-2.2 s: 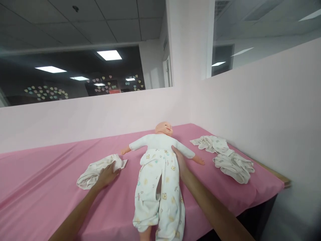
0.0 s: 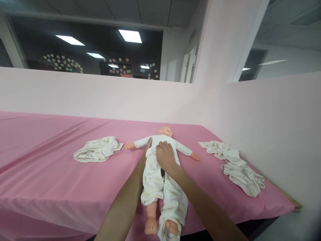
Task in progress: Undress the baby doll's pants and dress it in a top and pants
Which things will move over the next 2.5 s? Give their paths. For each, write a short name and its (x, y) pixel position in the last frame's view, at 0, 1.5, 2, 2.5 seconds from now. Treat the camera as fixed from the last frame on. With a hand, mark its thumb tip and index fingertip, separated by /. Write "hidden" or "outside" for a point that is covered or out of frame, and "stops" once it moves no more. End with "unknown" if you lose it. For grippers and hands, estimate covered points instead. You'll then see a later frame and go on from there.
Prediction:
white baby pants with yellow and teal prints: (164, 184) (166, 191) (166, 193) (167, 195)
right hand: (159, 150)/(158, 151) (174, 224)/(179, 182) (172, 217)/(176, 188) (173, 206)/(177, 190)

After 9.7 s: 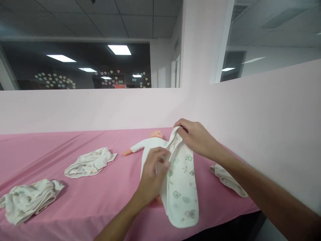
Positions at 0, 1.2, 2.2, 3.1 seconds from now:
white baby top with green leaf prints: (181, 177) (148, 168) (153, 189) (162, 188)
left hand: (161, 153)/(162, 146) (115, 141)/(111, 140) (142, 151)/(138, 153) (167, 150)/(165, 154)
right hand: (180, 128)/(176, 132) (197, 130)/(192, 134) (192, 157)/(193, 159) (158, 154)/(162, 161)

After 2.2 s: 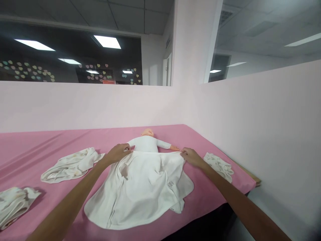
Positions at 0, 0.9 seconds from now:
white baby top with green leaf prints: (143, 187) (152, 186)
left hand: (133, 150)/(128, 152) (157, 149)/(156, 152)
right hand: (182, 154)/(183, 156) (148, 153)/(152, 159)

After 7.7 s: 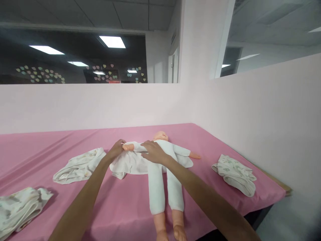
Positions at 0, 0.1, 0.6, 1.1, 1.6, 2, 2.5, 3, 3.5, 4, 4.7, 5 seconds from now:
baby doll: (163, 161) (162, 160) (165, 161) (165, 160) (165, 160) (164, 161) (160, 163) (154, 166) (153, 169) (156, 166) stops
white baby top with green leaf prints: (133, 163) (133, 162) (132, 162) (138, 166) (141, 160) (143, 160) (142, 158) (173, 162) (174, 163) (177, 165) (180, 163) (181, 162)
left hand: (129, 146)/(126, 144) (129, 145)/(127, 141) (127, 138)/(128, 134) (144, 153)/(149, 145) (137, 158)/(137, 152) (137, 149)/(138, 148) (179, 156)/(181, 148) (175, 150)/(175, 146) (176, 152)/(174, 147) (189, 153)/(190, 144) (184, 156)/(183, 152) (183, 151)/(183, 149)
right hand: (143, 154)/(141, 145) (139, 153)/(137, 146) (136, 149)/(142, 139) (143, 145)/(145, 143) (153, 140)/(151, 141) (185, 152)/(184, 156) (184, 171)/(186, 171) (208, 154)/(205, 154) (207, 151)/(205, 150) (185, 152)/(185, 150) (196, 149)/(193, 149) (188, 148)/(186, 147)

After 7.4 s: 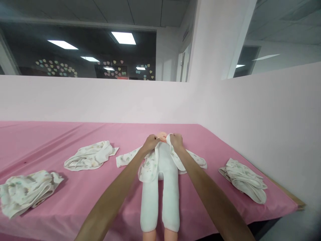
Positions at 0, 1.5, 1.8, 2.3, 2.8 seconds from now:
right hand: (172, 136)/(172, 139) (167, 139)/(164, 141) (165, 141)/(163, 144) (163, 144)/(160, 143) (162, 145)/(161, 141)

